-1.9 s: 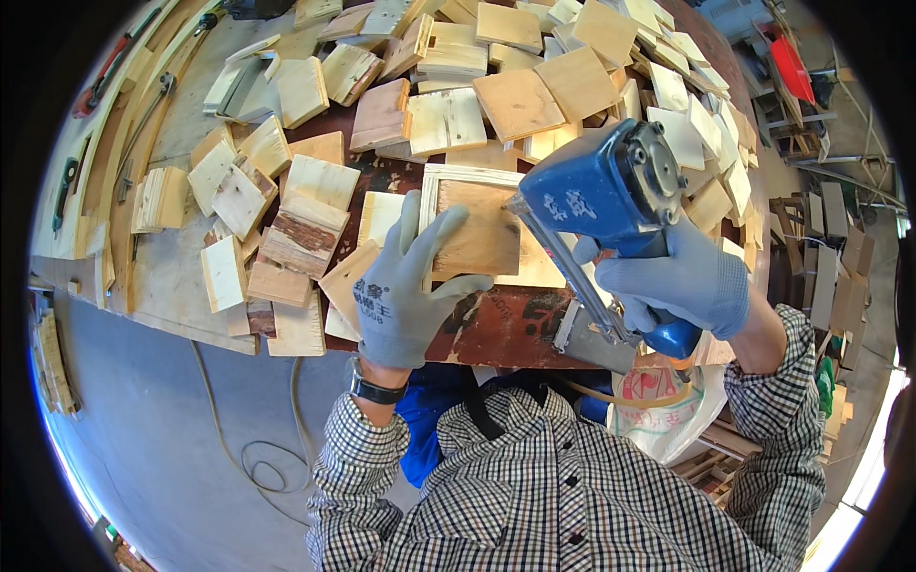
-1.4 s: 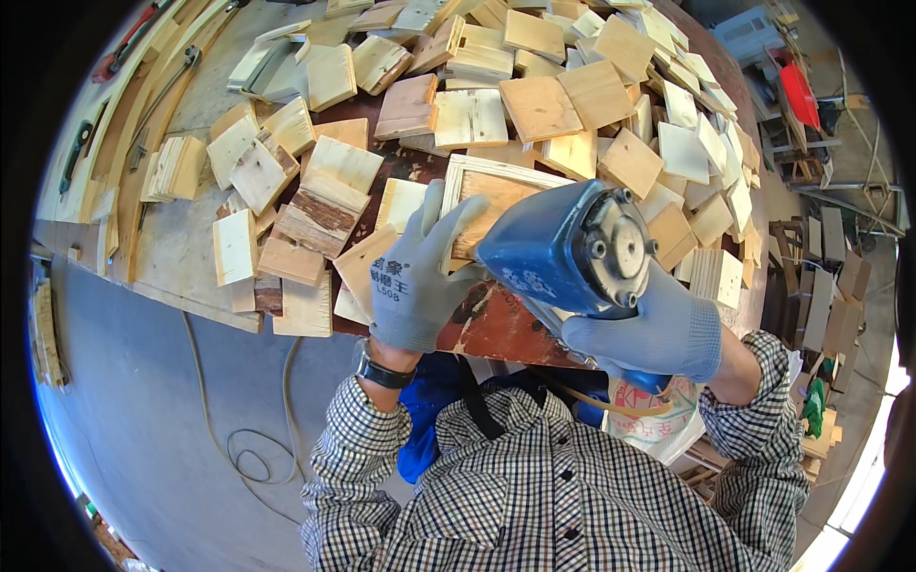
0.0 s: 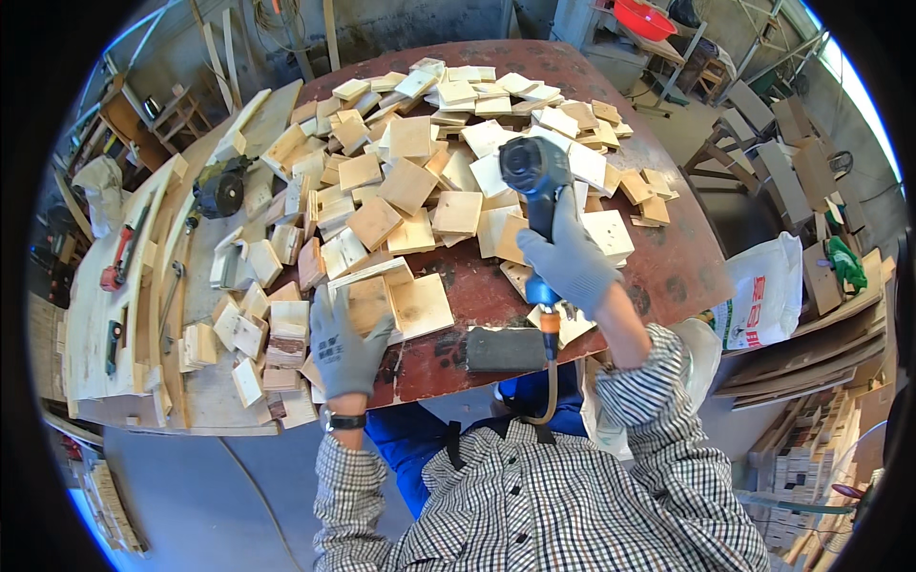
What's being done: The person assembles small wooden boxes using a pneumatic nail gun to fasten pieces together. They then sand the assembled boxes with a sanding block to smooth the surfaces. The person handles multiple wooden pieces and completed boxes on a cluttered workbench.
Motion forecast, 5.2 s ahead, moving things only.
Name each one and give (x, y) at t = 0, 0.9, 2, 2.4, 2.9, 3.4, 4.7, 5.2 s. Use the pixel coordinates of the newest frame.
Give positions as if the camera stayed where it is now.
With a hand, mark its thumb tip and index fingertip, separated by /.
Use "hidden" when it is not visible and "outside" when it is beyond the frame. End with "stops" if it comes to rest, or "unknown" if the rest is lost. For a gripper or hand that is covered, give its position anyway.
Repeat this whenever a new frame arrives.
blue pneumatic nail gun: (538, 200) (677, 252) (653, 261) stops
layered wooden block: (368, 306) (381, 314) (363, 316) (396, 377) (473, 397) (441, 391) (437, 421) (439, 445)
dark sanding block: (505, 349) (505, 349) (491, 349) (521, 330) (494, 337) (514, 343) (470, 303) (479, 335)
left hand: (388, 319)/(344, 285) (377, 320)/(361, 277) (392, 347)/(334, 281) (407, 418)/(350, 351) (463, 421)/(407, 359) (379, 390)/(416, 352) (373, 410)/(410, 381) (395, 440)/(409, 393)
right hand: (528, 237)/(554, 200) (657, 252)/(690, 244) (505, 377)/(489, 320) (526, 342)/(502, 310) (504, 391)/(485, 355) (513, 399)/(515, 322) (471, 340)/(465, 284) (488, 368)/(474, 305)

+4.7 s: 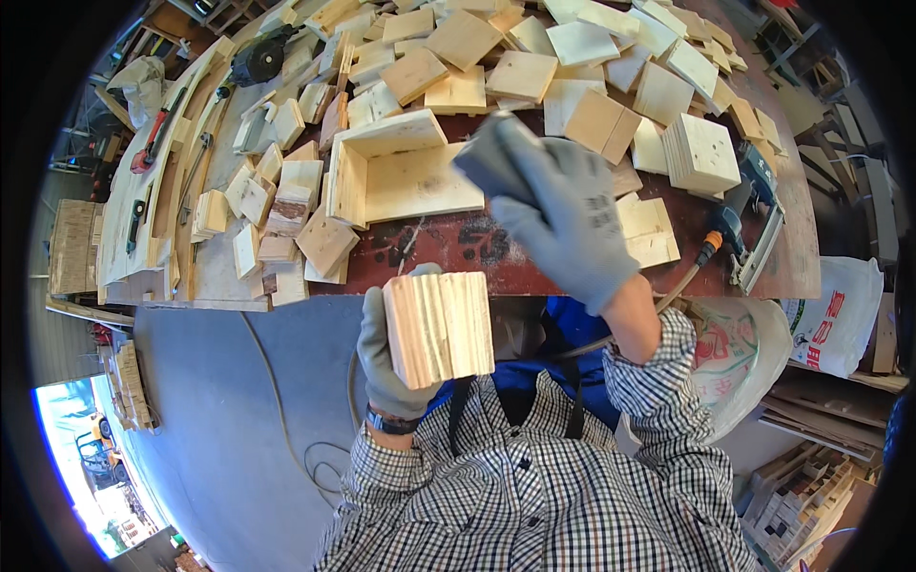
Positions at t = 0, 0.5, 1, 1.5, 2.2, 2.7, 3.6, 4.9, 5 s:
layered wooden block: (438, 329) (424, 362) (397, 343) (417, 346) (411, 357) (363, 336) (434, 355) (395, 358) (382, 332)
dark sanding block: (504, 166) (508, 212) (489, 276) (478, 310) (456, 295) (431, 314) (456, 206) (439, 289) (448, 341)
left hand: (360, 299)/(415, 270) (361, 344)/(406, 284) (366, 379)/(369, 273) (427, 420)/(364, 268) (450, 419)/(359, 289) (346, 373)/(338, 275) (361, 344)/(408, 291) (338, 381)/(352, 280) (305, 348)/(347, 277)
right hand: (498, 225)/(505, 145) (511, 270)/(512, 175) (505, 347)/(486, 244) (503, 360)/(478, 271) (491, 358)/(481, 245) (465, 400)/(452, 282) (459, 266)/(467, 181) (468, 374)/(459, 262) (465, 408)/(457, 318)

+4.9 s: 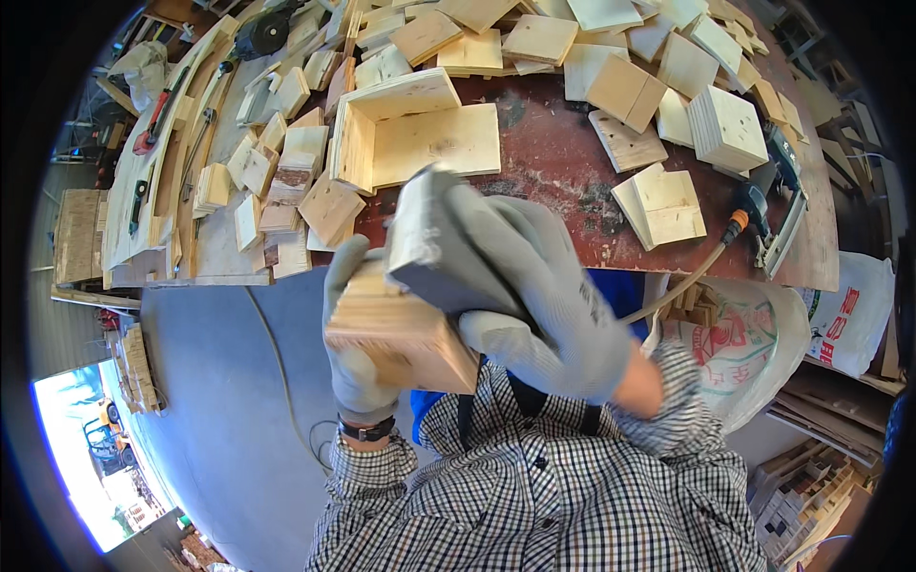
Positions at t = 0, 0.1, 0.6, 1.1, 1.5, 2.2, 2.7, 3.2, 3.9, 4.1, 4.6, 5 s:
layered wooden block: (399, 329) (386, 302) (443, 320) (406, 334) (398, 280) (383, 282) (383, 271) (430, 285) (393, 284) (402, 291) (399, 312) (391, 283)
dark sanding block: (448, 252) (457, 310) (454, 143) (437, 268) (444, 321) (438, 283) (456, 266) (514, 264) (493, 305) (482, 238) (433, 231) (452, 256)
left hand: (335, 353)/(354, 247) (301, 319)/(349, 244) (341, 317)/(402, 258) (328, 310)/(385, 259) (332, 300)/(384, 256) (324, 287)/(374, 240) (325, 321)/(364, 252) (390, 354)/(360, 270) (336, 307)/(368, 262) (335, 314)/(370, 269) (331, 311)/(376, 263) (356, 315)/(369, 265)
right hand: (481, 345)/(471, 219) (477, 384)/(468, 283) (466, 219)/(458, 118) (469, 332)/(438, 231) (472, 381)/(442, 279) (460, 367)/(438, 253) (469, 345)/(511, 223) (518, 281)/(527, 216) (504, 363)/(510, 271) (481, 311)/(490, 205) (454, 299)/(454, 194) (467, 326)/(482, 220)

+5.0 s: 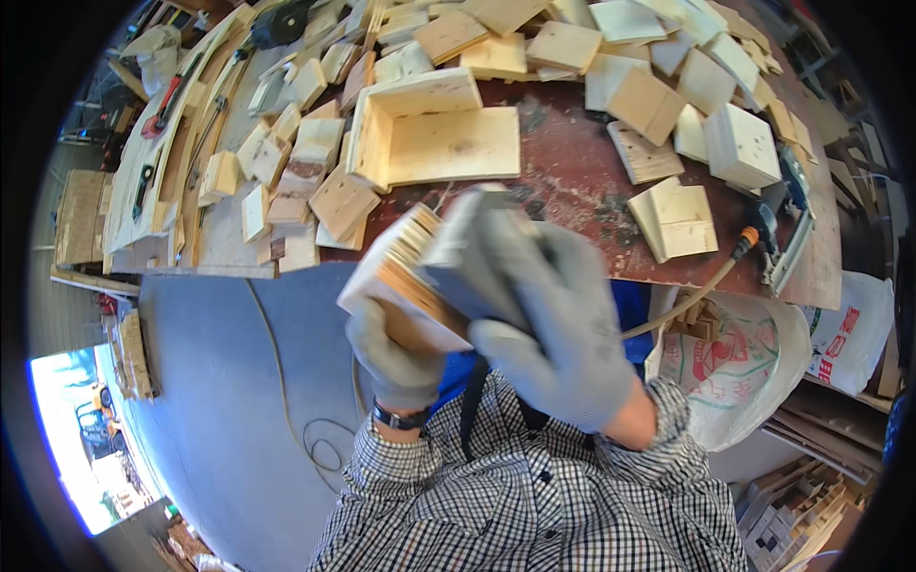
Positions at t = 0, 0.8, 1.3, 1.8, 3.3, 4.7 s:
layered wooden block: (404, 282) (402, 273) (408, 254) (408, 254) (428, 262) (430, 281)
dark sanding block: (477, 257) (527, 277) (526, 300) (473, 310) (499, 249) (485, 217)
left hand: (367, 314)/(381, 262) (338, 301)/(373, 252) (339, 254)/(381, 218) (338, 254)/(378, 218) (360, 275)/(468, 227) (432, 319)/(391, 253)
right hand: (487, 332)/(510, 222) (541, 335)/(552, 248) (549, 370)/(544, 278) (500, 372)/(485, 269) (495, 322)/(508, 237) (501, 243)/(489, 164)

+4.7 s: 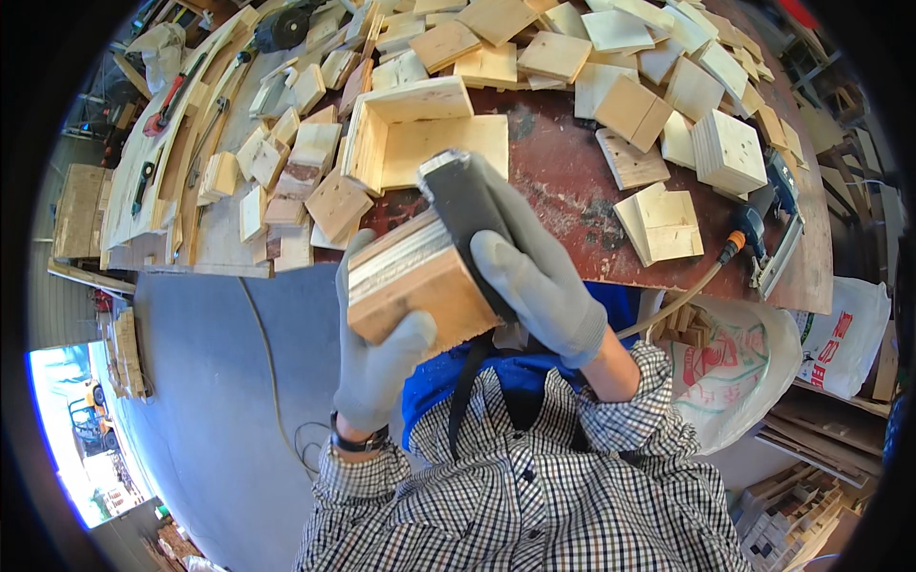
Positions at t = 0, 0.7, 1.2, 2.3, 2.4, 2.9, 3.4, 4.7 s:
layered wooden block: (418, 283) (394, 291) (391, 290) (406, 289) (408, 275) (432, 288) (428, 292) (404, 284)
dark sanding block: (469, 222) (447, 292) (461, 299) (477, 302) (518, 282) (558, 234) (570, 229) (450, 268)
left hand: (418, 319)/(382, 256) (385, 291)/(384, 258) (343, 280)/(384, 247) (339, 292)/(396, 252) (336, 293)/(388, 250) (371, 286)/(426, 254) (366, 291)/(418, 256) (360, 296)/(426, 256)
right hand: (483, 246)/(475, 172) (467, 344)/(445, 276) (486, 363)/(463, 281) (514, 368)/(499, 268) (528, 348)/(535, 241) (545, 275)/(566, 216) (552, 272)/(576, 215) (456, 343)/(447, 257)

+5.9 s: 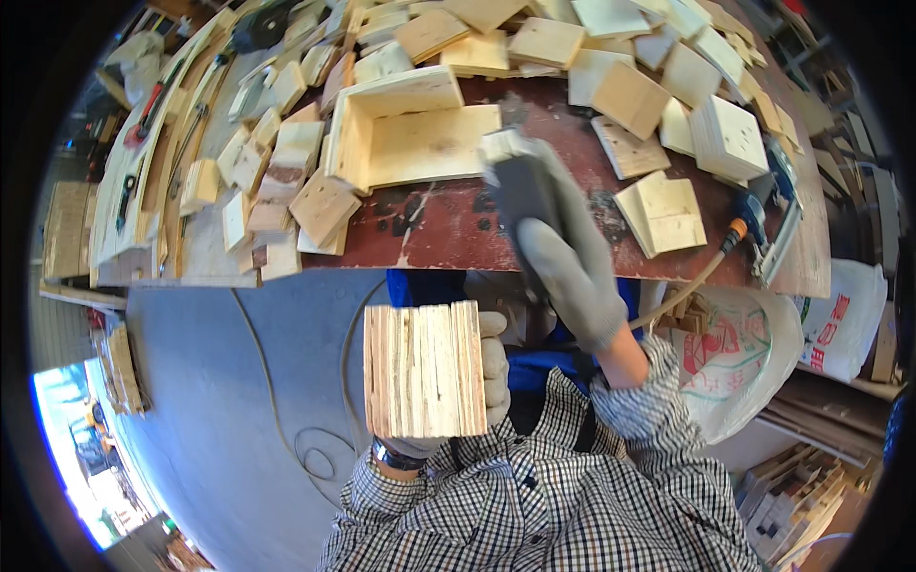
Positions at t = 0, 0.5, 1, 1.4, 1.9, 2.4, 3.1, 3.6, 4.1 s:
layered wooden block: (424, 369) (423, 358) (420, 312) (448, 335) (427, 330) (418, 295) (411, 294) (385, 284) (368, 287)
dark sanding block: (521, 204) (579, 230) (549, 324) (565, 266) (498, 272) (480, 377) (533, 287) (528, 329) (521, 352)
left hand: (413, 317)/(490, 321) (434, 296)/(485, 312) (333, 309)/(399, 254) (442, 403)/(397, 265) (386, 379)/(392, 261) (332, 296)/(392, 257) (322, 278)/(384, 248) (338, 284)/(421, 257) (365, 276)/(433, 259)
right hand: (529, 236)/(536, 155) (564, 284)/(579, 186) (548, 426)/(554, 308) (570, 320)/(575, 220) (513, 347)/(531, 235) (514, 445)/(483, 348) (574, 374)/(557, 270) (552, 418)/(521, 321) (559, 425)/(531, 321)

